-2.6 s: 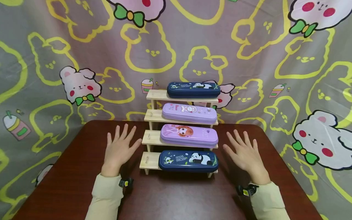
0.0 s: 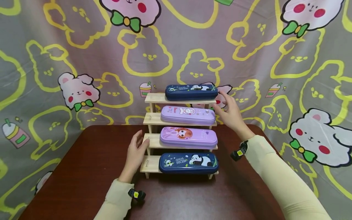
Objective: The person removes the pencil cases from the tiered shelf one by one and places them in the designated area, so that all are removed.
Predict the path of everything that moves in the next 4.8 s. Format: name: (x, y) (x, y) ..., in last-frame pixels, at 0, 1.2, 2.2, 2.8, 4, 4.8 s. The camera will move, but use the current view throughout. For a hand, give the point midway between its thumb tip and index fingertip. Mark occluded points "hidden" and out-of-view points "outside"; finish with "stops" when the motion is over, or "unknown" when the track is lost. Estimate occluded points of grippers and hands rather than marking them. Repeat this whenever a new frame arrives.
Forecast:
dark blue panda pencil case: (191, 92) (191, 92) (200, 94) (214, 97) (246, 111) (243, 129)
right hand: (216, 98) (207, 91) (217, 93) (232, 98) (266, 116) (261, 133)

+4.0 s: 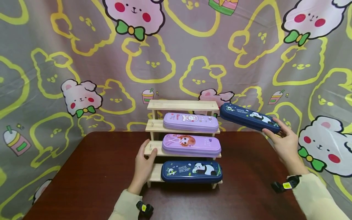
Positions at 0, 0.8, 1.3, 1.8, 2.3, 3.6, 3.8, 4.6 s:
dark blue panda pencil case: (250, 118) (246, 135) (245, 140) stops
right hand: (269, 123) (265, 140) (263, 144) (262, 147) (262, 147) (242, 135) (237, 132) (216, 125)

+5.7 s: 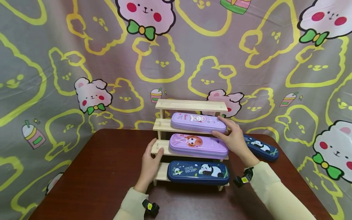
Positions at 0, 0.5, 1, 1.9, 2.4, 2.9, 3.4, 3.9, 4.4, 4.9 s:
lavender bunny pencil case: (199, 123) (202, 124) (207, 125) (224, 128) (234, 131) (245, 135) (256, 137) (259, 144) (255, 150) (253, 155)
right hand: (216, 124) (219, 125) (226, 127) (243, 132) (253, 136) (265, 141) (278, 145) (280, 151) (273, 157) (270, 160)

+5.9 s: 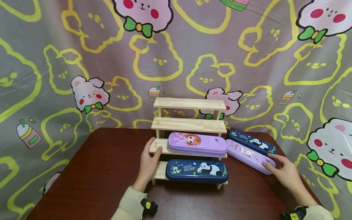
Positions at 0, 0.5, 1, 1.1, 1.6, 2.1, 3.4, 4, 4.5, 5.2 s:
purple cartoon girl pencil case: (197, 144) (197, 144) (197, 144) (197, 144) (197, 144) (197, 144) (200, 145) (205, 147) (213, 149) (228, 151)
right hand: (266, 159) (257, 154) (243, 151) (241, 151) (228, 146) (218, 145) (217, 146) (222, 148) (230, 150) (247, 154)

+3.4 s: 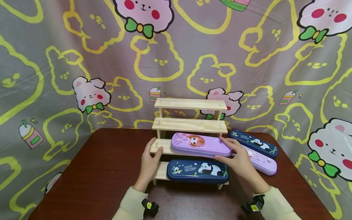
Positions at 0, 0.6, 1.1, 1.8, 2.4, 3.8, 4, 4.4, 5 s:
purple cartoon girl pencil case: (201, 145) (206, 147) (214, 149) (229, 151) (246, 156) (255, 168) (253, 170) stops
right hand: (218, 146) (223, 148) (231, 151) (248, 154) (265, 159) (271, 173) (271, 175) (270, 178) (268, 177)

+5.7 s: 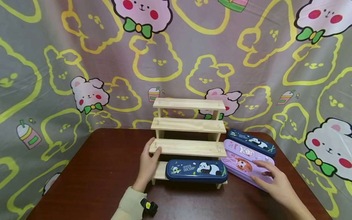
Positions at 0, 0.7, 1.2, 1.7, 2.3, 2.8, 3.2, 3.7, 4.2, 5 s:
dark blue panda pencil case: (196, 170) (196, 170) (196, 170) (197, 171) (197, 171) (207, 171) (216, 174) (232, 178) (249, 182) (260, 191)
right hand: (252, 169) (223, 167) (209, 170) (199, 173) (200, 174) (210, 176) (220, 178) (236, 182) (254, 187) (268, 196)

